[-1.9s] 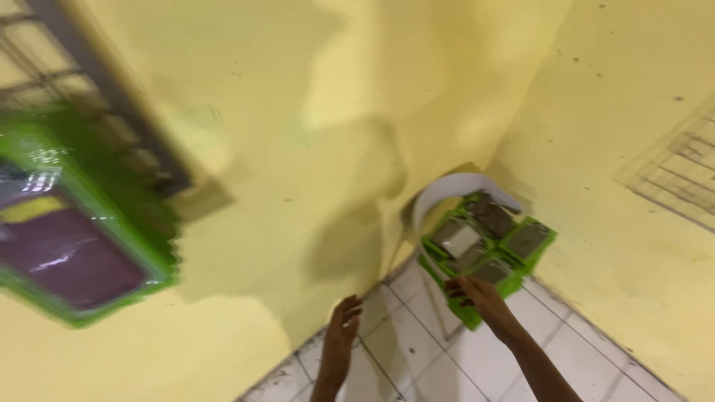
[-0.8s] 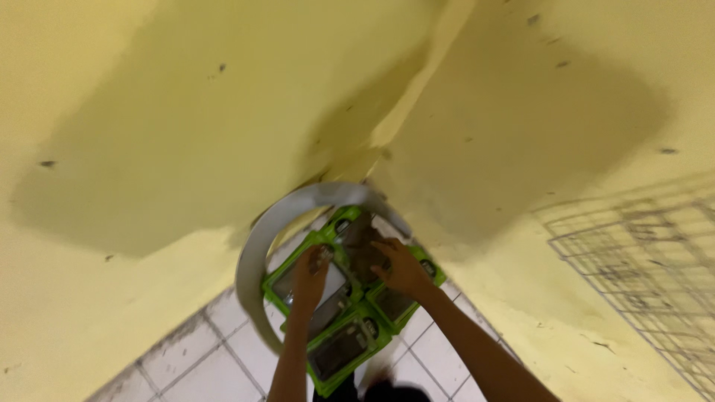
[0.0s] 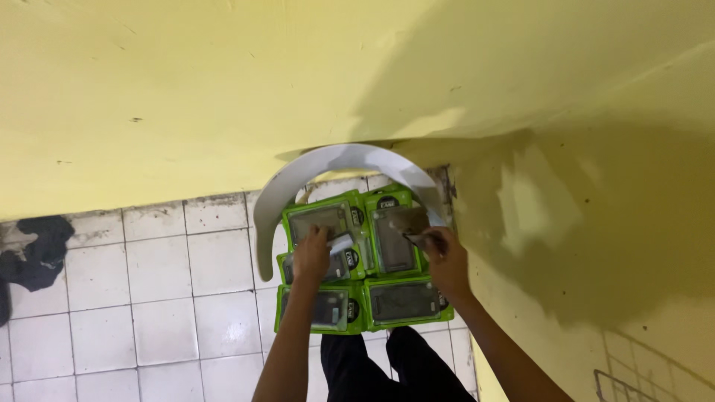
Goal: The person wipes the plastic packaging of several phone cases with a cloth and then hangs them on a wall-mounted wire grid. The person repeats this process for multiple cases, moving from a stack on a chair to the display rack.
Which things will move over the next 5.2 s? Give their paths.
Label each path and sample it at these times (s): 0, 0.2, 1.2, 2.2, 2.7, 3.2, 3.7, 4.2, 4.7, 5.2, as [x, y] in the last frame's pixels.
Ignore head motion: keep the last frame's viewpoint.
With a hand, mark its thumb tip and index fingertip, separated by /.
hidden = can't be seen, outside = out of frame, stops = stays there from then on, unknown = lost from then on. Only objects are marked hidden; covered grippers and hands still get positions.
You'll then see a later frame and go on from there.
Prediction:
phone case in clear plastic wrap: [331, 246] [340, 265] [296, 353] [300, 372] [301, 357] [311, 357] outside [316, 359] [313, 353] [318, 367]
brown-grey cloth: [411, 223] [437, 266] [354, 318] [310, 351] [407, 281] [324, 393] [350, 257] [365, 325] [420, 218] [393, 255]
left hand: [330, 249]/[327, 233] [337, 258]/[315, 235] [224, 365]/[250, 316] outside/[297, 369] [270, 398]/[238, 362] outside/[289, 349] outside/[330, 387] [262, 373]/[318, 345] [291, 375]/[276, 352] [301, 399]/outside
right hand: [428, 240]/[426, 231] [460, 265]/[458, 254] [356, 359]/[353, 346] outside/[249, 401] [439, 298]/[406, 293] outside [327, 351]/[335, 302] outside/[343, 368] [412, 242]/[420, 228] [383, 287]/[389, 263]

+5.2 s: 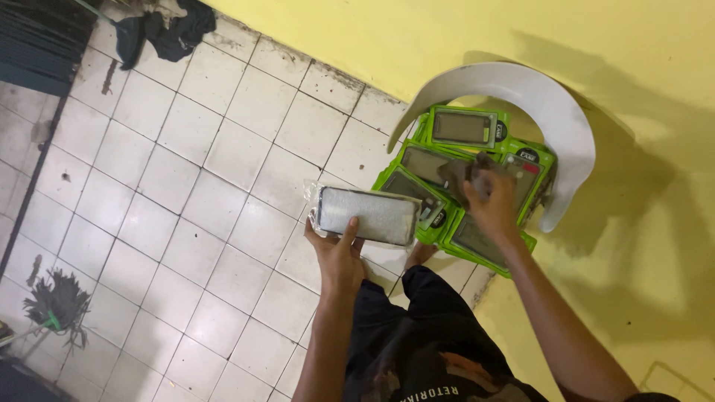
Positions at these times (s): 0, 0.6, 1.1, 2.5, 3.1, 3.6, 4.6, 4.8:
phone case in clear plastic wrap: [366, 216] [308, 242] [140, 307] outside outside outside outside outside
left hand: [353, 223]/[314, 212] [260, 271]/[252, 254] [51, 307]/[40, 275] outside outside outside unknown
right hand: [464, 189]/[480, 173] [319, 273]/[329, 254] [101, 372]/[109, 353] outside outside outside outside outside

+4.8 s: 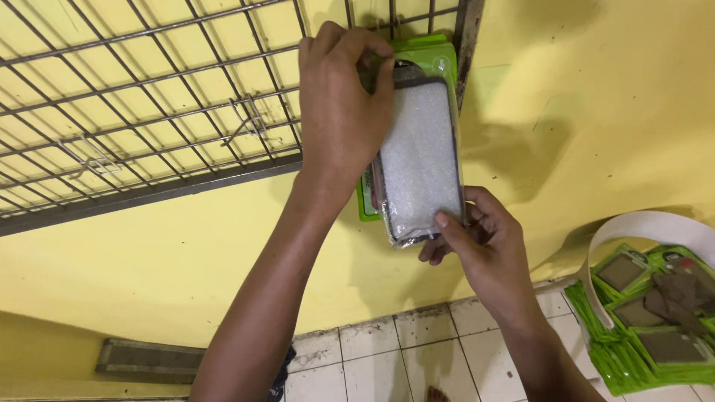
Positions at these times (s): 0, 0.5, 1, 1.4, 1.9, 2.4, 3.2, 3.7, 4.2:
phone case in clear plastic wrap: [420, 159] [421, 155] [440, 189] hidden hidden hidden hidden hidden hidden
brown-grey cloth: [681, 301] [681, 301] [681, 301] [681, 301] [681, 301] [681, 301] [652, 303] [674, 291] outside
green package with black phone case: [674, 347] [674, 347] [674, 347] [674, 347] [674, 347] [674, 347] [674, 347] [667, 343] outside
left hand: [384, 68]/[383, 54] [391, 81]/[376, 55] [387, 307]/[373, 294] outside outside [703, 348]/[703, 348] [706, 367]/[679, 316] [697, 359]/[691, 313] outside
right hand: [440, 217]/[437, 203] [435, 272]/[438, 242] outside outside outside outside outside/[697, 304] outside outside

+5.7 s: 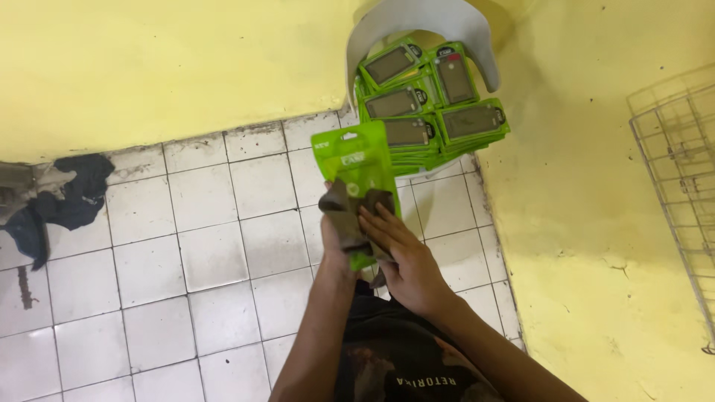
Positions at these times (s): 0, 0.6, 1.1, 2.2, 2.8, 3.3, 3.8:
brown-grey cloth: [355, 218] [446, 184] [410, 191] [414, 26] outside [450, 73] outside
green package with black phone case: [357, 188] [394, 175] [382, 186] [402, 69] [393, 37] [369, 36] [411, 28]
left hand: [333, 188]/[361, 177] [403, 174]/[353, 143] [368, 172]/[397, 164] [366, 75]/[397, 59] [363, 47]/[388, 22] [353, 37]/[362, 28] [369, 64]/[394, 37]
right hand: [380, 255]/[365, 221] [444, 197]/[427, 194] [416, 201]/[404, 196] [426, 84]/[419, 36] [401, 69]/[388, 27] [445, 79]/[436, 91] [403, 72]/[397, 26]

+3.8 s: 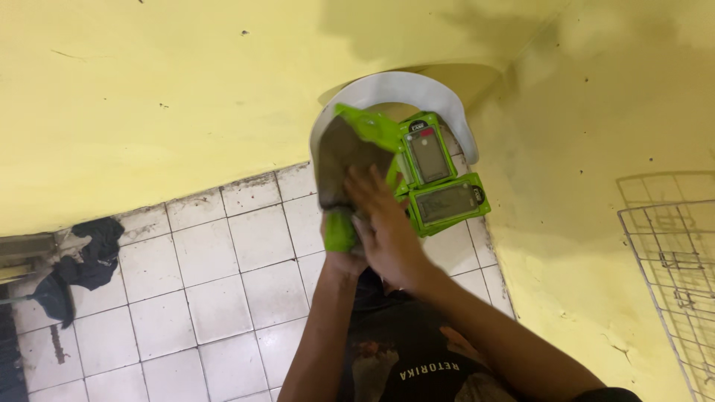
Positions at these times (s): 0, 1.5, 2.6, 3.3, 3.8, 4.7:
brown-grey cloth: [349, 165] [395, 183] [398, 168] stops
green package with black phone case: [363, 173] [335, 236] [54, 330] outside outside outside
left hand: [325, 209]/[350, 175] [339, 260]/[308, 238] [8, 361]/[1, 344] outside outside outside
right hand: [355, 224]/[345, 186] [402, 185]/[415, 166] [83, 298]/[96, 300] outside outside outside

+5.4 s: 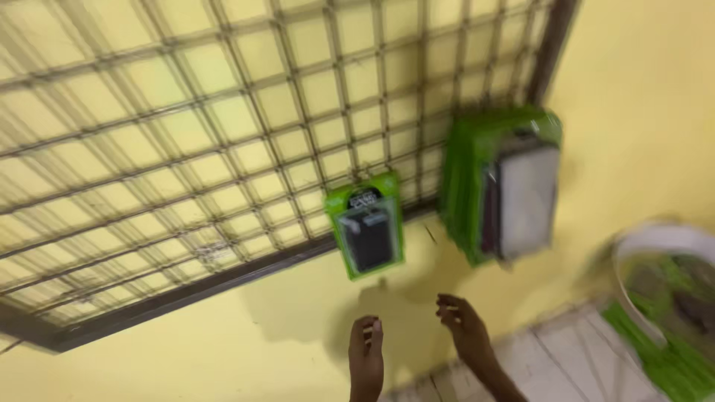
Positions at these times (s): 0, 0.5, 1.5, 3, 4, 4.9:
brown-grey cloth: [693, 307] [693, 307] [693, 307] [693, 307] outside outside
left hand: [377, 327]/[379, 324] [557, 385]/[563, 393] outside/[708, 335] outside [699, 330]/outside [700, 280]/[696, 270]
right hand: [448, 312]/[444, 300] outside outside outside outside outside

